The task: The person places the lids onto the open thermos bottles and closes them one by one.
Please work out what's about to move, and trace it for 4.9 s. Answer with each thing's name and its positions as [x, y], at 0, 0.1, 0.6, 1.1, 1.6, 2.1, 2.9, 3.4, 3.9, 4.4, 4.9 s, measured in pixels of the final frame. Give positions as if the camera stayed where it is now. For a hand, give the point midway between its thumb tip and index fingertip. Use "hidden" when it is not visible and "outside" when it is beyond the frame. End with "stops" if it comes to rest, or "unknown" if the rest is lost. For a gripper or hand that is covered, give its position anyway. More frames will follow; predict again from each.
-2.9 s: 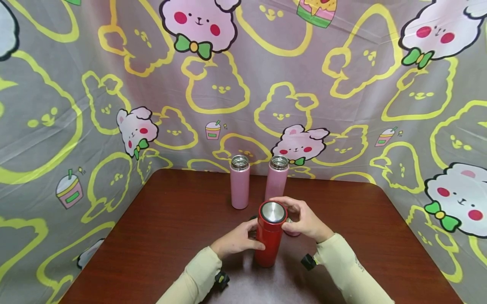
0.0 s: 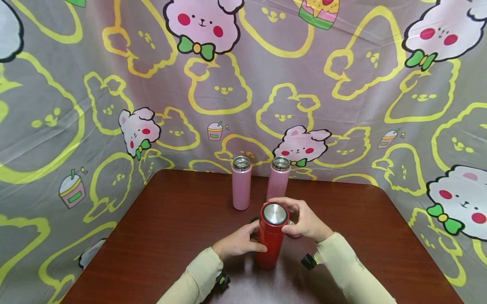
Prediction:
red thermos bottle: [270, 247] [270, 247] [270, 248] [266, 249] [233, 218] [204, 198] [195, 194] stops
red lid with steel top: [275, 218] [275, 218] [274, 219] [267, 214] [228, 178] [200, 166] [190, 165] stops
left hand: [271, 237] [271, 237] [272, 238] [269, 234] [233, 203] [203, 188] [193, 184] [193, 183] [194, 184] [185, 191] [205, 213]
right hand: [274, 214] [274, 214] [275, 214] [279, 215] [290, 217] [304, 222] [313, 224] [314, 223] [316, 224] [315, 225] [308, 222]

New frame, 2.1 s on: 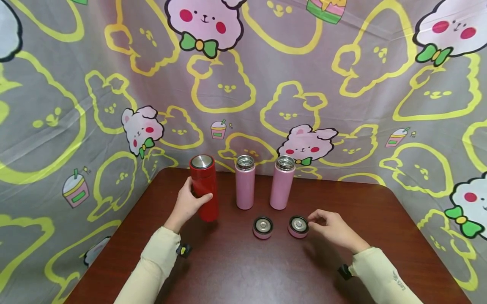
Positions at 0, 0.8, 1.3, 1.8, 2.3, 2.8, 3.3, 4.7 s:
red thermos bottle: [206, 198] [198, 193] stops
red lid with steel top: [202, 165] [192, 165] stops
left hand: [206, 187] [196, 183] [197, 182] [197, 183] [188, 191] [208, 213] [234, 182] [246, 181]
right hand: [309, 223] [318, 225] [319, 224] [321, 225] [319, 226] [312, 223] [274, 221] [257, 230]

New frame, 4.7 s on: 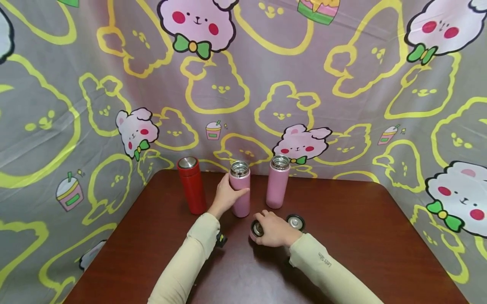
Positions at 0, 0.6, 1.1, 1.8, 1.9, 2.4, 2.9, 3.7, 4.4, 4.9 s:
pink thermos bottle: [240, 192] [244, 214] [255, 224] [263, 229] [263, 229] [263, 230] [263, 230] [263, 234] stops
pink lid with steel top: [257, 230] [279, 230] [293, 220] [302, 207] [301, 205] [296, 200] [288, 199] [269, 203] stops
left hand: [242, 180] [247, 202] [259, 215] [268, 221] [268, 221] [268, 221] [264, 223] stops
right hand: [253, 229] [275, 230] [290, 220] [300, 207] [301, 205] [299, 201] [287, 199] [271, 198] [268, 199] [267, 202]

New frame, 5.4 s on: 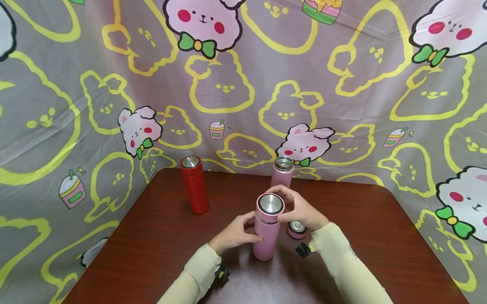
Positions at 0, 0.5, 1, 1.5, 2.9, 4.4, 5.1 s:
right hand: [270, 206] [270, 206] [273, 196] [268, 200] [274, 204] [278, 196] [268, 200]

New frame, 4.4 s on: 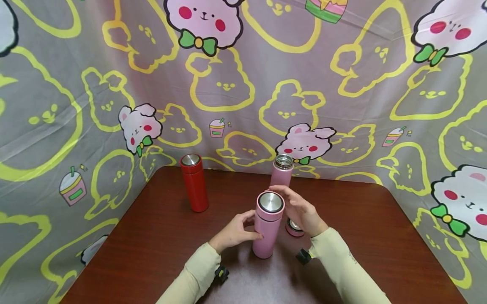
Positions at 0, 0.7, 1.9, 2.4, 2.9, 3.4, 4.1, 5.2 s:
right hand: [278, 194] [269, 198] [274, 201] [274, 203] [274, 204] [275, 205] [271, 196] [272, 200]

